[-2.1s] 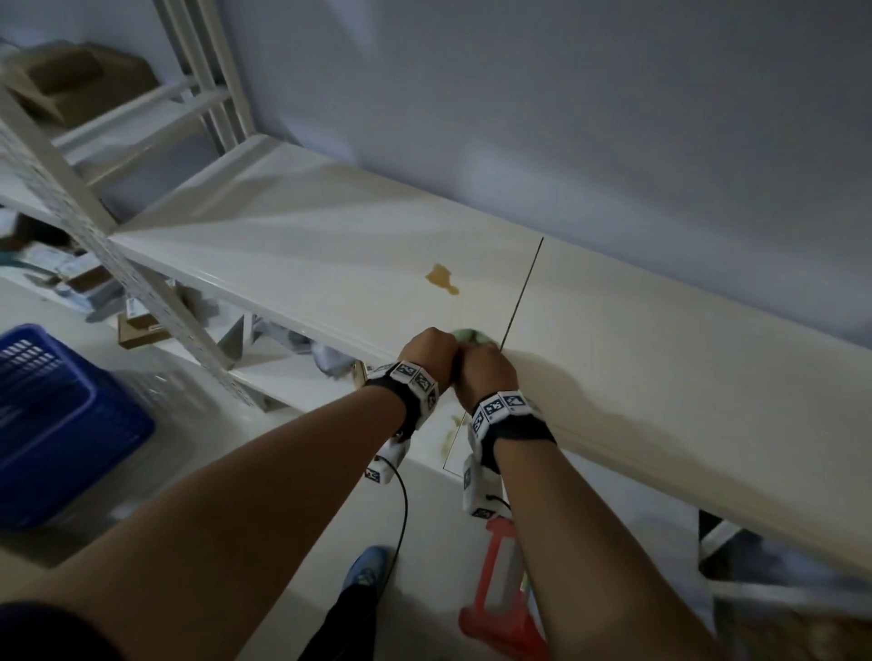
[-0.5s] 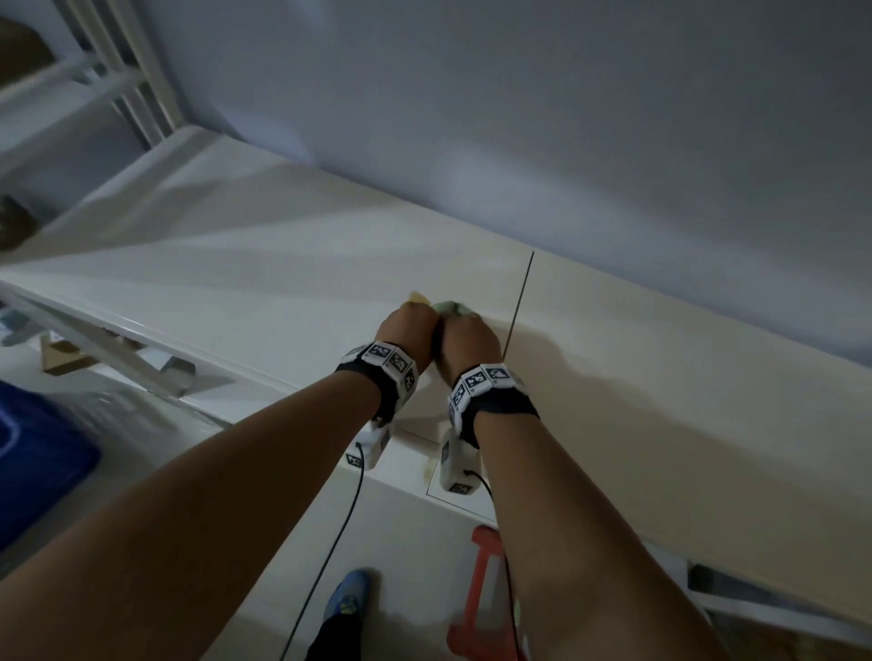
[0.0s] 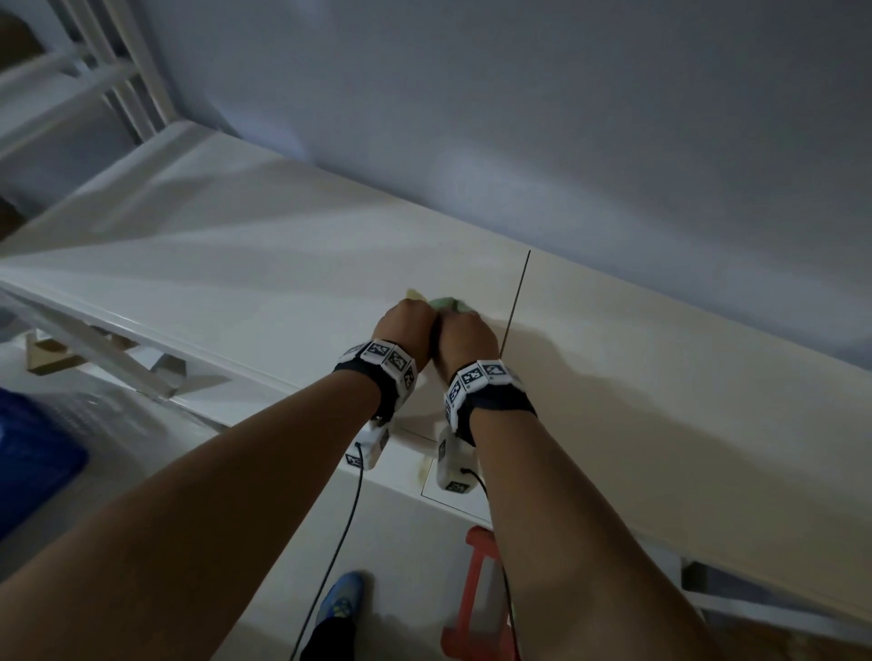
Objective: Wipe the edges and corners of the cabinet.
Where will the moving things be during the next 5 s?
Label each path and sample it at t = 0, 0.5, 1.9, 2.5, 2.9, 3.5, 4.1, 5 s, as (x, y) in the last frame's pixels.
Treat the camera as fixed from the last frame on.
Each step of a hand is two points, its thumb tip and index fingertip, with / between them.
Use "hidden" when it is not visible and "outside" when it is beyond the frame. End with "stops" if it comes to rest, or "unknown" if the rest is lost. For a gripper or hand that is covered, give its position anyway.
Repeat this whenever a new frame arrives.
light green cloth: (446, 305) (444, 360) (437, 354) (435, 301) (437, 298) (445, 359) (453, 394) (448, 334)
left hand: (422, 324)/(424, 336) (416, 388)/(422, 401) (410, 384)/(419, 391) (407, 322)/(413, 335) (409, 320)/(415, 332) (414, 386)/(421, 401) (420, 419)/(424, 431) (424, 354)/(428, 362)
right hand: (432, 310)/(435, 312) (444, 382)/(438, 374) (435, 381)/(424, 376) (425, 319)/(425, 318) (416, 312)/(417, 316) (439, 388)/(432, 388) (448, 426)/(438, 416) (441, 357)/(435, 352)

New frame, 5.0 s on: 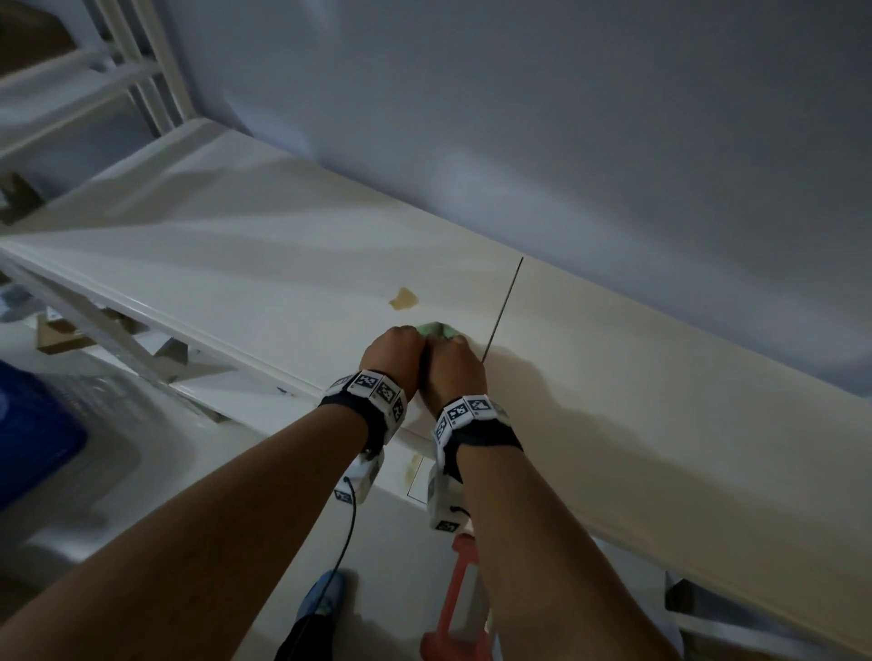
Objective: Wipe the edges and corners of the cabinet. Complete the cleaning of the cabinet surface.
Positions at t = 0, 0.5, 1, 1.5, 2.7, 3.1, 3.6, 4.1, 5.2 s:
light green cloth: (435, 331) (436, 296) (428, 285) (405, 279) (233, 238) (162, 226) (63, 208) (31, 199) (182, 231)
left hand: (410, 349)/(413, 357) (411, 314)/(416, 324) (407, 302)/(413, 309) (382, 298)/(388, 305) (214, 268)/(228, 275) (142, 258)/(158, 262) (45, 238)/(60, 242) (14, 227)/(35, 228) (170, 260)/(182, 257)
right hand: (427, 354)/(422, 349) (415, 307)/(416, 308) (418, 308)/(410, 302) (405, 297)/(393, 302) (230, 261)/(219, 258) (165, 253)/(152, 247) (71, 226)/(76, 233) (36, 213)/(44, 222) (184, 247)/(173, 245)

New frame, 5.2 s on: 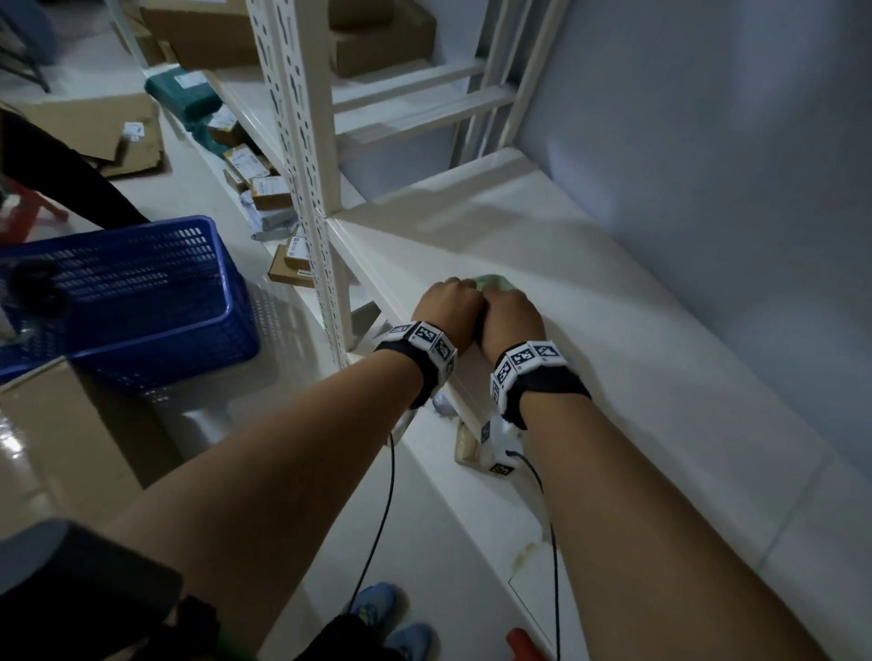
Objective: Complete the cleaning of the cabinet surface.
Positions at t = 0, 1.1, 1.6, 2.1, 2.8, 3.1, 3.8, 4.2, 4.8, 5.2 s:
light green cloth: (490, 284) (495, 208) (500, 201) (515, 220) (539, 249) (601, 324) (662, 411) (663, 425) (671, 458) (719, 534)
left hand: (471, 309)/(475, 306) (481, 233)/(481, 230) (475, 237)/(475, 231) (479, 230)/(483, 224) (508, 279)/(511, 274) (563, 350)/(561, 345) (618, 431)/(616, 429) (626, 434)/(623, 433) (631, 462)/(622, 460) (675, 540)/(662, 527)
right hand: (487, 301)/(472, 290) (480, 228)/(482, 223) (487, 225)/(491, 235) (492, 215)/(495, 222) (513, 267)/(516, 268) (573, 342)/(575, 337) (631, 436)/(624, 435) (632, 447)/(624, 444) (631, 472)/(621, 465) (679, 549)/(674, 527)

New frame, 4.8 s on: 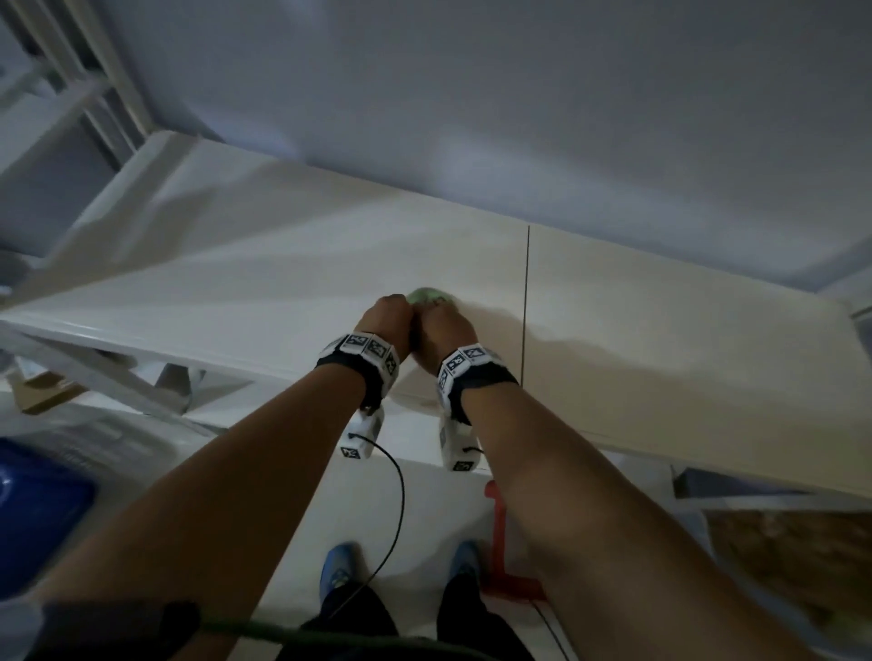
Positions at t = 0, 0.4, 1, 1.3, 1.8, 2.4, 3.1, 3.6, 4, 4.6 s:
light green cloth: (428, 297) (481, 321) (590, 349) (671, 367) (796, 420) outside outside outside (758, 344) (548, 289)
left hand: (405, 319)/(402, 322) (459, 345)/(452, 344) (565, 373)/(559, 365) (644, 385)/(634, 385) (765, 425)/(752, 424) (863, 438)/(841, 435) (861, 405)/(845, 405) (842, 391)/(819, 388) (722, 344)/(720, 351) (514, 302)/(497, 305)
right hand: (413, 326)/(410, 326) (467, 349)/(461, 338) (568, 379)/(566, 358) (645, 394)/(644, 368) (770, 433)/(766, 412) (858, 446)/(849, 435) outside/(867, 407) (849, 391)/(826, 388) (730, 341)/(713, 335) (528, 299)/(523, 291)

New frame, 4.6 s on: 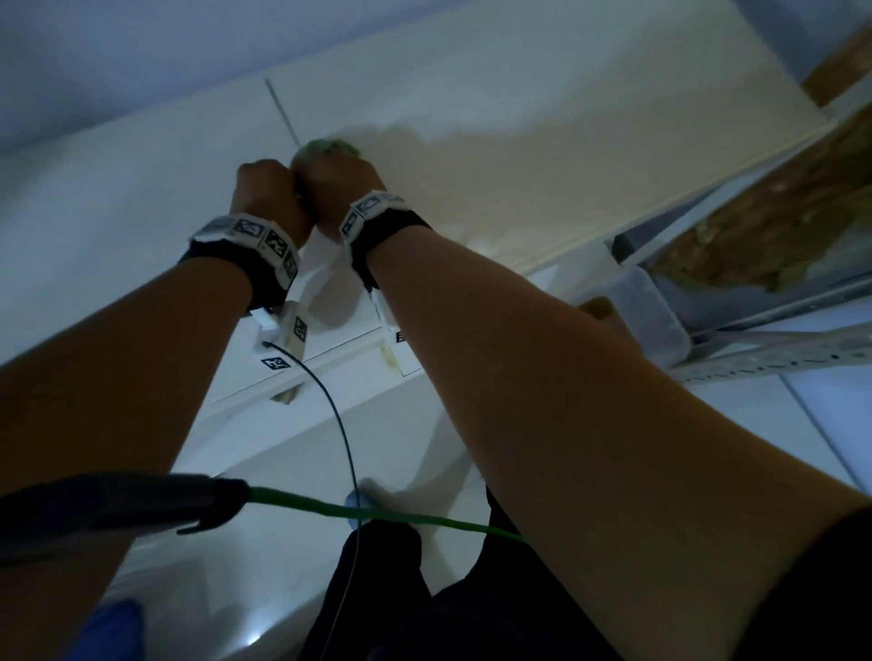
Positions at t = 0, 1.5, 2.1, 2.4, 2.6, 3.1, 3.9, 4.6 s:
light green cloth: (324, 149) outside outside outside outside outside (317, 198) (370, 236)
left hand: (296, 194)/(283, 210) outside outside outside outside outside (312, 245)/(314, 248) (363, 287)/(364, 288)
right hand: (306, 178)/(301, 172) outside outside outside outside outside (320, 239)/(316, 228) (377, 289)/(365, 255)

